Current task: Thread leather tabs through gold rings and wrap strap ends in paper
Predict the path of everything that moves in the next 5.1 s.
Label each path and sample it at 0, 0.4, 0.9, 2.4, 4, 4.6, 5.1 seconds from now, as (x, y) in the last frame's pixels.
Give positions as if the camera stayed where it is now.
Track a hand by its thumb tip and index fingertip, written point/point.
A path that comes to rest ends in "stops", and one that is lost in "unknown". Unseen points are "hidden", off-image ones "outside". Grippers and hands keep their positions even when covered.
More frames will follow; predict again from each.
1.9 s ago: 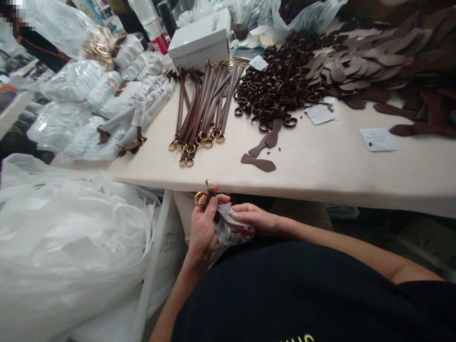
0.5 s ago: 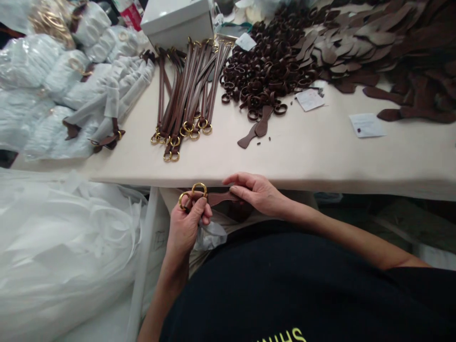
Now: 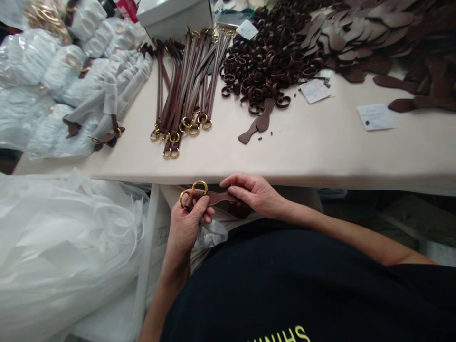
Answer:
white-sleeved strap with gold rings: (209, 233) (210, 229) (203, 237) (200, 234) hidden (218, 227) (222, 227)
brown leather tab: (222, 198) (223, 197) (230, 206) (229, 197) (233, 214) (230, 206) (235, 204)
left hand: (207, 196)/(204, 196) (207, 201)/(202, 200) (217, 222)/(214, 216) (214, 222)/(209, 216) unknown
right hand: (227, 191)/(221, 188) (232, 198)/(232, 198) (236, 196)/(239, 200) (246, 200)/(228, 171) (230, 220)/(223, 211) (230, 206)/(235, 208) (230, 196)/(234, 200)

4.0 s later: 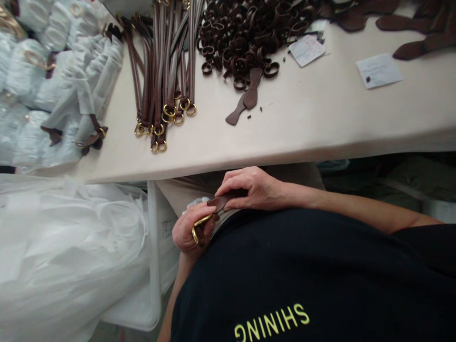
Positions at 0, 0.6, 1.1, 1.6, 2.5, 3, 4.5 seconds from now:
white-sleeved strap with gold rings: hidden (214, 215) (219, 214) (208, 220) (207, 222) (202, 225) (216, 197)
brown leather tab: (224, 200) (221, 193) (226, 189) (224, 189) (214, 196) (213, 197) (227, 185)
right hand: (224, 207)/(217, 198) (222, 193)/(228, 194) (222, 183)/(228, 186) (218, 188)/(229, 193) (221, 193)/(217, 195) (223, 194)/(217, 197) (219, 184)/(223, 184)

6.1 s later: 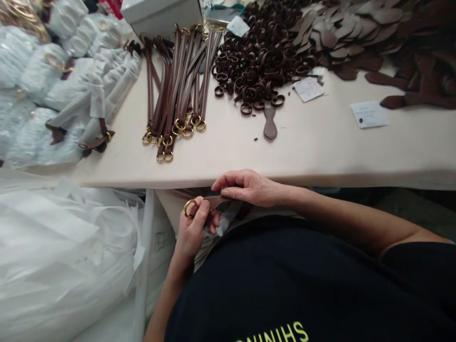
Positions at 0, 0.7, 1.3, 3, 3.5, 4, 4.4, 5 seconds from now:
white-sleeved strap with gold rings: (219, 222) (222, 225) (222, 222) (84, 102) stops
brown leather tab: (221, 199) (222, 197) (206, 203) hidden hidden hidden hidden hidden
brown leather strap with gold rings: hidden hidden hidden (140, 101) (179, 136) (253, 202) (198, 236) (199, 234)
white paper sleeve: hidden hidden hidden (126, 264) (144, 256) (145, 244) (145, 239) (146, 239)
left hand: (208, 201)/(216, 207) (214, 200)/(216, 196) (226, 200)/(230, 207) (158, 242)/(172, 238) (143, 263)/(154, 253) (156, 232)/(151, 237) (150, 231)/(147, 231) (152, 231)/(150, 231)
right hand: (221, 194)/(213, 194) (224, 200)/(228, 203) (218, 199)/(209, 192) (123, 99)/(147, 97) unknown

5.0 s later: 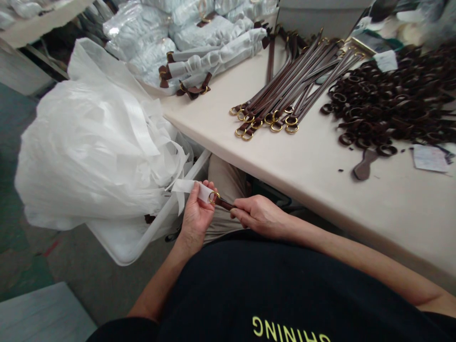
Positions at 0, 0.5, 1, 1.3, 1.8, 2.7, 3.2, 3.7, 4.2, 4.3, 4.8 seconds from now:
brown leather strap with gold rings: (244, 214) (239, 203) (267, 200) (281, 209) (290, 214) (276, 222) (334, 232) (262, 215) (262, 210) (266, 214) (255, 196)
white paper sleeve: (192, 188) (202, 191) (222, 189) (229, 194) (230, 200) (263, 217) (325, 229) (253, 200) (252, 191) (257, 197) (258, 199)
left hand: (198, 185)/(200, 184) (216, 192)/(213, 192) (251, 193)/(247, 186) (263, 202)/(257, 193) (264, 207)/(260, 197) (347, 286)/(343, 232) (217, 173)/(221, 169) (249, 184)/(247, 172) (252, 197)/(257, 195) (258, 204)/(261, 205) (251, 201)/(258, 182)
right hand: (231, 213)/(238, 222) (238, 205)/(233, 203) (275, 206)/(262, 188) (298, 216)/(285, 198) (340, 234)/(321, 211) (336, 247)/(310, 248) outside/(412, 264) (276, 240)/(262, 237) (281, 194)/(268, 201) (279, 192)/(263, 198) (255, 219)/(252, 218)

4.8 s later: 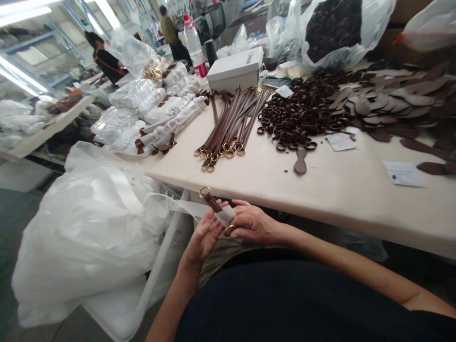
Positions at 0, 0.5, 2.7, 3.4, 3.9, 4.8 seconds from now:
brown leather strap with gold rings: (223, 216) (233, 216) (238, 210) (234, 225) (235, 224) (239, 223)
white paper sleeve: (226, 218) (243, 229) (244, 231) (238, 242) (239, 244) (241, 248)
brown leather tab: hidden hidden (345, 152) (255, 208) (256, 215) (263, 224)
left hand: (215, 221)/(224, 203) (227, 207)/(234, 199) (247, 200)/(245, 208) (244, 205)/(240, 218) (247, 208)/(243, 222) (252, 213)/(251, 221)
right hand: (228, 236)/(229, 237) (242, 216)/(238, 220) (361, 141)/(361, 141) (263, 205)/(261, 200) (257, 215)/(253, 211) (262, 216)/(261, 230)

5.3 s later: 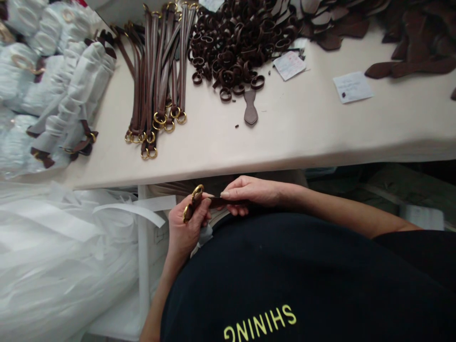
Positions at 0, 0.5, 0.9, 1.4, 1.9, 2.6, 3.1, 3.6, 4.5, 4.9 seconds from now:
brown leather tab: (250, 108) (250, 108) (250, 108) (250, 108) (250, 108) (250, 108) (250, 108) (248, 101) (220, 196) (214, 192)
brown leather strap with gold rings: (196, 214) (193, 212) (191, 213) (195, 211) (196, 210) (197, 214) (210, 213) (207, 212) (199, 211) (200, 208)
white paper sleeve: (205, 234) (199, 243) hidden hidden hidden (206, 238) (184, 226) hidden hidden hidden
brown leather tab: (222, 201) (222, 204) (223, 204) (222, 206) (221, 206) (217, 201) (213, 195) hidden hidden hidden
left hand: (209, 199)/(211, 200) (206, 199)/(205, 208) (206, 204)/(205, 210) (210, 203)/(209, 211) (211, 201)/(208, 203) (209, 200)/(210, 201) (215, 204)/(216, 206) unknown
right hand: (218, 197)/(225, 209) (221, 194)/(224, 207) (220, 188)/(220, 199) (222, 214)/(217, 204) (218, 202)/(225, 215) (219, 199)/(224, 202) (223, 193)/(221, 189) (252, 115)/(254, 116) (220, 202)/(216, 194) (218, 191)/(221, 193)

